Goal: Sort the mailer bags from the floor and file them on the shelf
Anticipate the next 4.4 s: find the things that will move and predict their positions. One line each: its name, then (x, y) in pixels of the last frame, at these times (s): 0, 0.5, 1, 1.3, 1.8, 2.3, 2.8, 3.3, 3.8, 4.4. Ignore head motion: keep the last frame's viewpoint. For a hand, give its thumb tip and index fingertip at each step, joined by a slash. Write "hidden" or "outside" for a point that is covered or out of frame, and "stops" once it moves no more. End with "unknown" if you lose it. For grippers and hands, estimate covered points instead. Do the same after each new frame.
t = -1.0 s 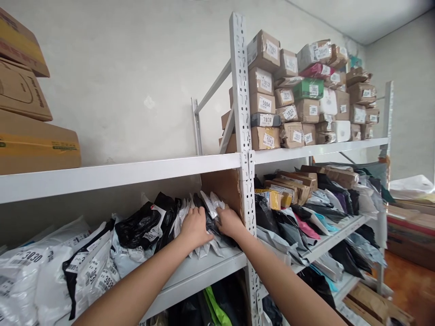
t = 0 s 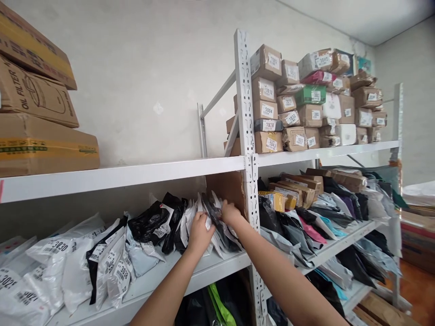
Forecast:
dark gray mailer bag: (215, 218) (220, 221) (225, 225) (221, 219) (224, 221) stops
bunch of white mailer bags: (196, 226) (196, 224) (196, 224) (202, 223) (202, 225) (208, 222) (208, 222) (206, 225) (209, 223) (211, 218)
black mailer bag: (175, 217) (175, 217) (175, 217) (175, 217) (175, 217) (176, 226) (176, 233) (175, 226) (174, 227) (176, 235)
left hand: (211, 224)/(211, 218) (212, 226)/(210, 218) (212, 217)/(214, 216) (213, 230)/(204, 216) (165, 219)/(165, 206) (153, 247)/(148, 224) (160, 234)/(149, 219) (183, 211)/(173, 204) (172, 222)/(173, 223) (193, 214)/(182, 203)

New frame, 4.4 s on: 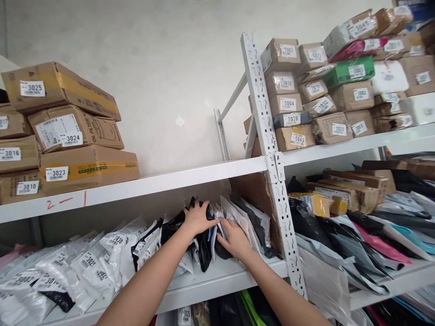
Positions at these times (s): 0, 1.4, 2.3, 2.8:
black mailer bag: (203, 237) (205, 236) (204, 235) (201, 224)
left hand: (218, 218)/(207, 207) (180, 229)/(178, 208) (187, 231)/(185, 212) (185, 215)/(184, 205)
right hand: (221, 234)/(217, 218) (199, 222)/(200, 225) (197, 221)/(196, 228) (198, 245)/(192, 227)

